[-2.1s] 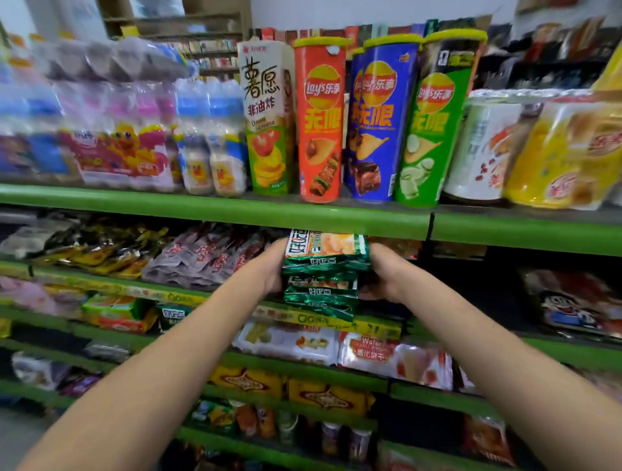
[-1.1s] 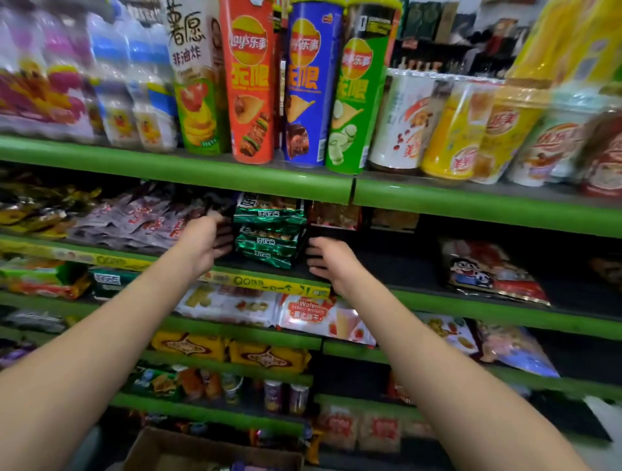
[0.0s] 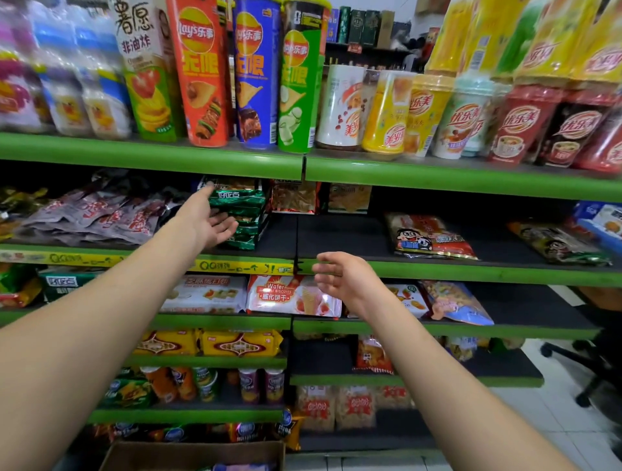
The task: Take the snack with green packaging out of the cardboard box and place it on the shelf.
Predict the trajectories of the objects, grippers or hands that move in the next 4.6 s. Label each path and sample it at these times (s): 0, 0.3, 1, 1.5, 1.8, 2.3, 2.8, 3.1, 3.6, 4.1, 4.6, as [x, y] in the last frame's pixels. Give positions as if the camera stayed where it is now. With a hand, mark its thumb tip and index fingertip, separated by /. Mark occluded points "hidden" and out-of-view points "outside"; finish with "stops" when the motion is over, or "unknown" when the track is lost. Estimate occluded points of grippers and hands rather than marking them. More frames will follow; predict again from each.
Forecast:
green walnut biscuit pack: [237, 194] [237, 196] [309, 270] [320, 270] [326, 264] [339, 244] [350, 212] [345, 206] [349, 196] stops
left hand: [218, 185]/[225, 208] [215, 193]/[214, 195] [268, 252]/[272, 258] [277, 255]/[274, 259] [284, 246]/[284, 250] [316, 244]/[306, 241] [327, 213]/[324, 204] [330, 214]/[321, 203] [326, 205]/[318, 195] [326, 206]/[326, 199] [322, 212]/[326, 207]
right hand: [324, 257]/[317, 259] [332, 253]/[325, 256] [319, 264]/[320, 246] [335, 262]/[342, 246] [341, 256]/[350, 240] [357, 237]/[361, 228] [364, 210]/[372, 205] [358, 230]/[361, 217] [361, 204]/[364, 201] [366, 209]/[366, 210] [348, 213]/[344, 207]

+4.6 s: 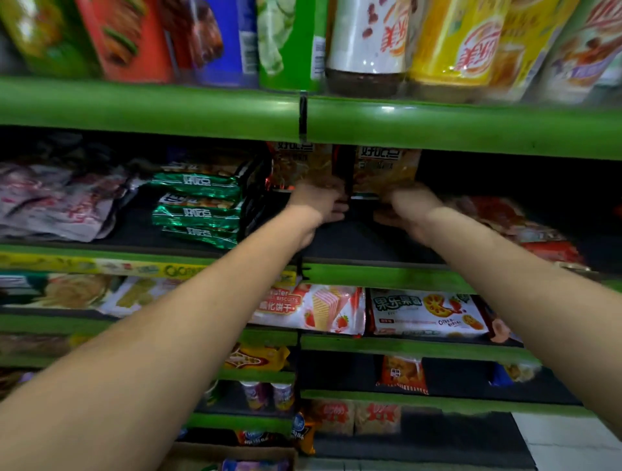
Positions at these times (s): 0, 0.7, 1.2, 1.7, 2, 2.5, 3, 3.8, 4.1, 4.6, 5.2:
green walnut biscuit pack: [206, 175] [199, 184] [225, 199] [282, 230] [299, 226] [313, 225] [332, 235] [328, 221] [350, 216] [394, 191] [387, 190]
left hand: [338, 193]/[345, 186] [185, 189]/[191, 202] [203, 213]/[193, 211] [242, 255]/[230, 216] [259, 249]/[253, 212] [274, 239]/[270, 214] [285, 268]/[300, 215] [290, 216]/[290, 202] [307, 211]/[294, 187] [364, 190]/[352, 186] [356, 183]/[351, 180]
right hand: [378, 194]/[372, 184] [229, 181]/[234, 192] [261, 227]/[262, 240] [320, 228]/[310, 227] [336, 232]/[328, 227] [348, 232]/[339, 229] [374, 257]/[365, 213] [364, 235]/[354, 237] [379, 235]/[376, 233] [415, 206]/[419, 203] [404, 193]/[413, 186]

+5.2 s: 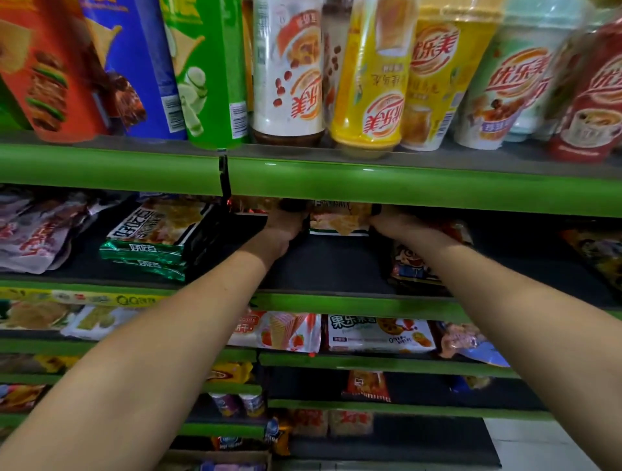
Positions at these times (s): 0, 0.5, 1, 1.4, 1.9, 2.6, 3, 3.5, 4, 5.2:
green walnut biscuit pack: [160, 227] [160, 227] [171, 228] [159, 235] [187, 256] [200, 264] [200, 259] [202, 289] [235, 294] [218, 265]
left hand: [309, 210]/[307, 205] [253, 225]/[259, 225] [142, 229]/[122, 240] [123, 234]/[100, 211] [117, 220]/[134, 223] [128, 225]/[149, 232] [132, 217]/[145, 233] [219, 209]/[211, 234] [185, 271]/[200, 269] [208, 276]/[215, 260]
right hand: [358, 217]/[370, 208] [305, 239]/[301, 239] [181, 232]/[200, 237] [177, 264]/[184, 274] [219, 295]/[221, 276] [234, 301]/[243, 287] [245, 281]/[255, 257] [196, 303]/[206, 256] [265, 318]/[254, 275] [272, 267]/[287, 248]

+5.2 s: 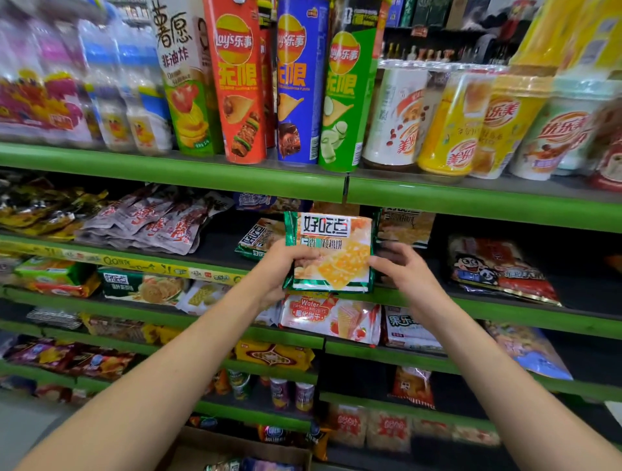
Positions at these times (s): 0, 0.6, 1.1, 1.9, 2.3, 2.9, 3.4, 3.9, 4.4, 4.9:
green walnut biscuit pack: [330, 253] [408, 238] [405, 233] [410, 231] [410, 231] [410, 231] [410, 231] [410, 231] [410, 231] hidden
green walnut biscuit pack: [262, 239] [286, 242] [277, 240] [301, 234] [335, 266] [348, 271] [351, 276] [351, 276] [368, 273] [403, 247]
left hand: [320, 260]/[323, 250] [293, 234]/[292, 231] [285, 252]/[246, 244] [279, 219]/[270, 212] [312, 237]/[316, 231] [307, 256]/[310, 264] [304, 262]/[304, 271] [303, 262]/[304, 270] [320, 260]/[320, 266] [356, 234]/[356, 234]
right hand: [367, 258]/[375, 246] [415, 239]/[430, 231] [417, 235]/[437, 226] [392, 248]/[395, 242] [343, 266]/[341, 256] [358, 267]/[357, 259] [365, 272]/[365, 259] [363, 273]/[365, 260] [379, 270]/[387, 256] [417, 257]/[433, 235]

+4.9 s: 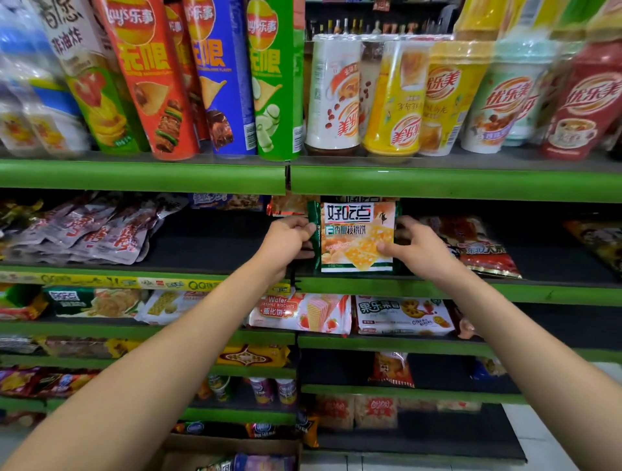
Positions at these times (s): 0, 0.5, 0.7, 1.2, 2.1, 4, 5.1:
green walnut biscuit pack: [356, 236] [369, 228] [369, 228] [372, 226] hidden hidden hidden
left hand: [311, 226]/[311, 225] [342, 232]/[330, 224] [343, 241]/[331, 237] [339, 236]/[330, 233] outside outside outside
right hand: [375, 244]/[391, 219] [394, 241]/[405, 233] [393, 248]/[403, 240] [399, 240]/[406, 238] [167, 439]/[166, 445] outside [108, 441]/outside

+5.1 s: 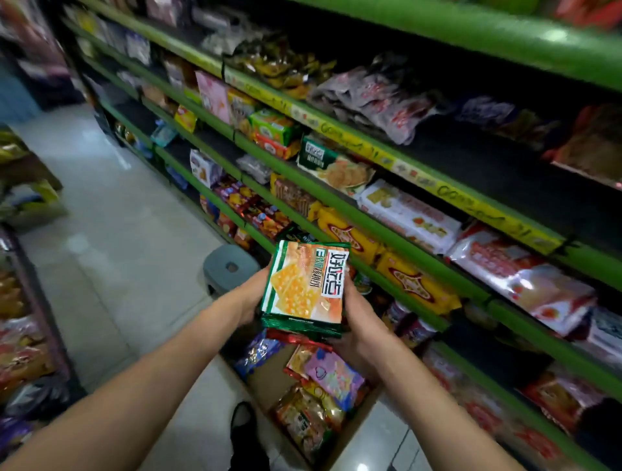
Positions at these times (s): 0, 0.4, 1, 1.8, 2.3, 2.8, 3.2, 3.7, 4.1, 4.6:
green walnut biscuit pack: [307, 282] [443, 247] [515, 105] [512, 114] [539, 144] outside outside outside outside outside
green biscuit pack: [301, 326] [448, 316] [498, 147] [538, 109] stops
red biscuit packs: [299, 339] [425, 337] [472, 180] [505, 142] stops
left hand: [289, 269]/[303, 289] [404, 202]/[419, 253] [482, 99]/[486, 135] [499, 66]/[495, 94] [521, 142]/[508, 132] [618, 200]/[605, 193] outside/[617, 164] [589, 147]/[602, 153] [590, 142]/[604, 141] [601, 148]/[611, 151]
right hand: [341, 269]/[312, 286] [502, 243]/[463, 269] [538, 116]/[512, 146] [582, 115]/[555, 128] [576, 149]/[575, 140] outside outside outside outside outside

